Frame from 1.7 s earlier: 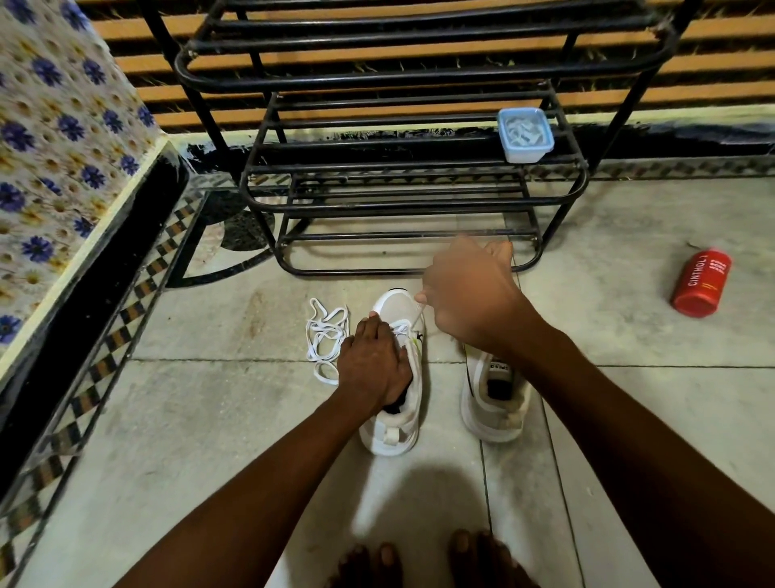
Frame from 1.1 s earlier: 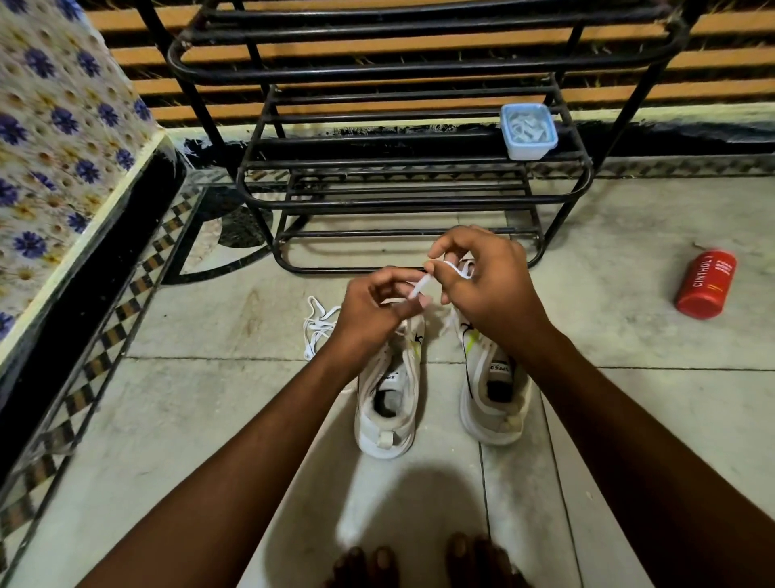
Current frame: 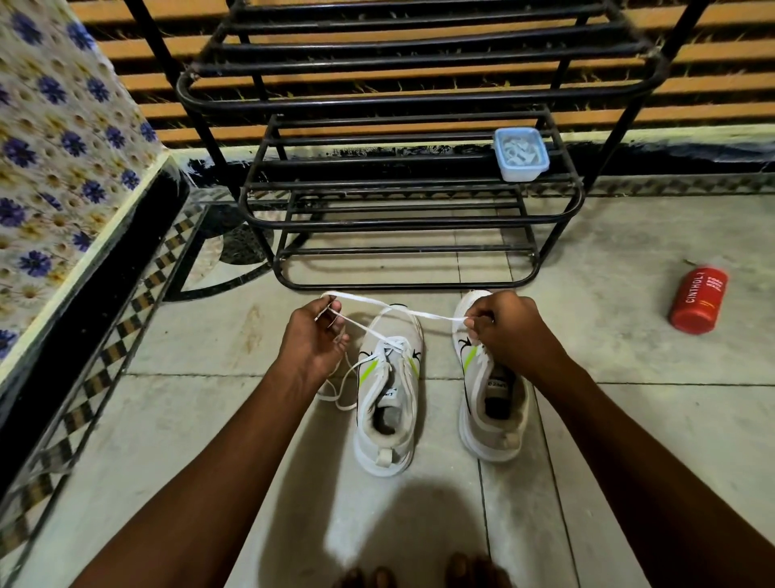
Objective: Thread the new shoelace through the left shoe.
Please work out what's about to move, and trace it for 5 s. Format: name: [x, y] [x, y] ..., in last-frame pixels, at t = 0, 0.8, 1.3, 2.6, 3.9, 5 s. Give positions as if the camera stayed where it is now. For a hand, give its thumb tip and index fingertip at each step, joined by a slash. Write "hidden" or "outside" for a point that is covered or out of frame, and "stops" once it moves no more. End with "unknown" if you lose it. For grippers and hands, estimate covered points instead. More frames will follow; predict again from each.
white shoelace: [375, 310] [398, 310] [393, 333] [384, 336] [380, 350] [358, 357]
left hand: [333, 302]/[337, 302] [379, 335]/[380, 323] [372, 375]/[373, 370] [375, 380]/[380, 369] [347, 349]/[353, 347] [338, 294]/[342, 314]
right hand: [472, 318]/[470, 332] [431, 327]/[432, 329] [408, 355]/[417, 348] [384, 351]/[392, 348] [422, 385]/[415, 361] [426, 394]/[419, 365]

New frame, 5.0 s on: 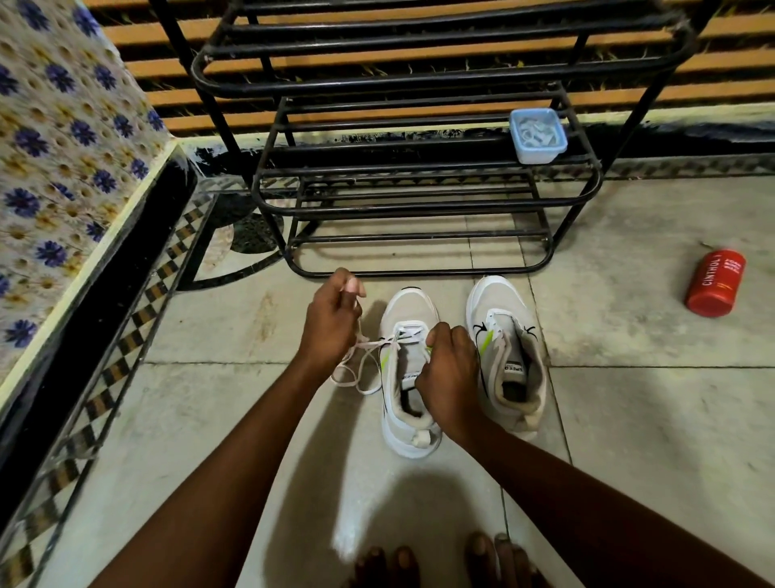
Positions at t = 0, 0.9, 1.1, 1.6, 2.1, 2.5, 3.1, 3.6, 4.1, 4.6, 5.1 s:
white sneaker with green stripe: [408, 372] [409, 372] [409, 372] [411, 375] [411, 375] [411, 375] [417, 371] [419, 372] stops
white shoelace: [375, 343] [403, 336] [399, 339] [379, 330] [391, 309] [399, 322] [415, 310] [420, 310] stops
left hand: [354, 280]/[359, 300] [390, 346]/[386, 351] [383, 335]/[379, 341] [384, 293]/[387, 293] [317, 332]/[324, 333] [333, 339]/[338, 345] [409, 337]/[403, 334] [423, 339]/[419, 343] [423, 345]/[424, 346] [414, 347]/[426, 350] [416, 338]/[422, 346]
right hand: [443, 379]/[435, 350] [436, 378]/[434, 346] [436, 375]/[433, 344] [383, 325]/[374, 304] [438, 274]/[431, 286] [432, 294]/[436, 275] [432, 349]/[435, 335] [446, 353]/[440, 336] stops

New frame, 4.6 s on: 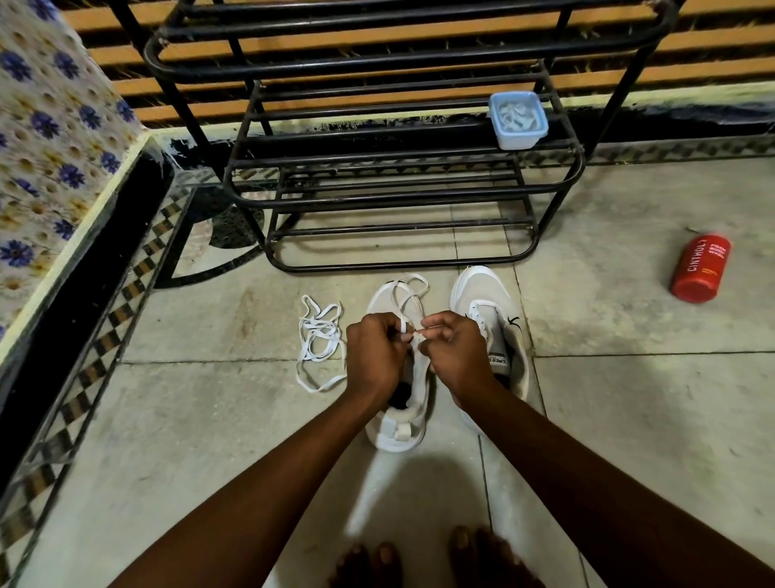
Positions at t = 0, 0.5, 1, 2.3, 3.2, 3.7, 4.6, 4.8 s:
left hand: [394, 341]/[407, 344] [397, 332]/[403, 340] [401, 338]/[408, 336] [399, 342]/[407, 316] [402, 341]/[388, 333] stops
right hand: [427, 347]/[421, 329] [424, 347]/[420, 331] [425, 348]/[420, 329] [428, 339]/[417, 333] [451, 302]/[442, 292] [428, 279]/[422, 279] [418, 282]/[424, 294] [427, 276]/[433, 288]

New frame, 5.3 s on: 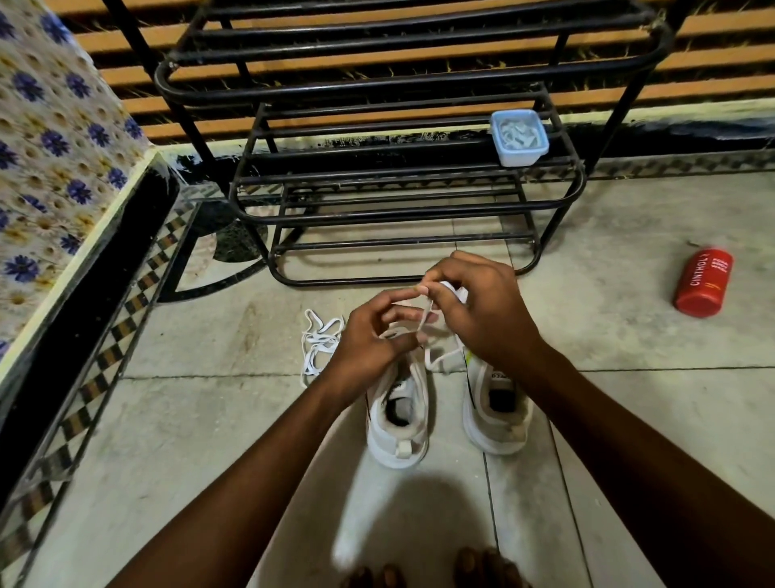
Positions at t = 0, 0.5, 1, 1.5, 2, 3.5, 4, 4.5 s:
white shoelace: [426, 319] [383, 308] [389, 317] [386, 332] [385, 335] [378, 345] stops
left hand: [422, 341]/[422, 299] [353, 291]/[359, 291] [374, 321]/[358, 297] [401, 378]/[386, 355] [372, 373]/[373, 372] [375, 371]/[381, 362] [373, 355]/[373, 362] [342, 359]/[343, 353]
right hand: [427, 283]/[426, 288] [447, 302]/[442, 306] [437, 329]/[433, 330] [417, 328]/[418, 332] [413, 350]/[407, 348] [386, 355]/[392, 351] [384, 351]/[400, 357] [417, 383]/[409, 341]

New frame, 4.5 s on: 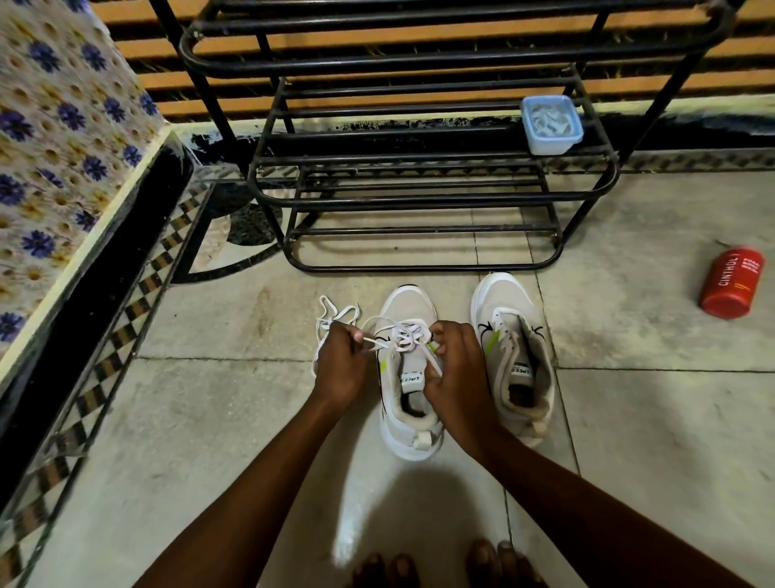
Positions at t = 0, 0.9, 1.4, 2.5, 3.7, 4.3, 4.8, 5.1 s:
white shoelace: [397, 336] [385, 336] [406, 339] [401, 336] [383, 321] [401, 320] [407, 314] [407, 313]
left hand: [358, 347]/[359, 341] [345, 320]/[354, 327] [384, 344]/[389, 349] [375, 350]/[373, 354] [310, 358]/[311, 370] [395, 344]/[386, 341] [424, 344]/[410, 343] [424, 343]/[412, 344]
right hand: [435, 374]/[428, 331] [442, 370]/[434, 326] [445, 374]/[436, 330] [431, 372]/[425, 326] [435, 290]/[432, 287] [428, 358]/[434, 340] [441, 358]/[449, 338] [440, 358]/[448, 340]

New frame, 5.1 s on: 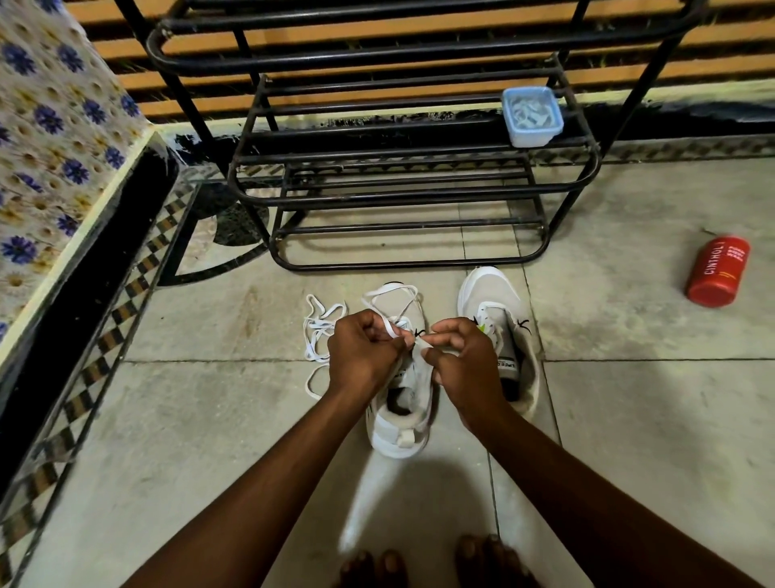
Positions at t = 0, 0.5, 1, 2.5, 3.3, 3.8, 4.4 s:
white shoelace: [391, 310] [393, 312] [394, 315] [402, 334] [403, 335] [408, 329] [397, 304]
left hand: [409, 339]/[396, 341] [410, 344]/[392, 339] [412, 343]/[387, 323] [406, 348]/[382, 327] [407, 346]/[389, 336] [409, 350]/[389, 338] [382, 284]/[388, 280]
right hand: [425, 354]/[432, 335] [425, 351]/[434, 331] [422, 348]/[415, 337] [438, 297]/[444, 296] [426, 331]/[436, 332] [421, 304]/[431, 314] [442, 301]/[435, 307]

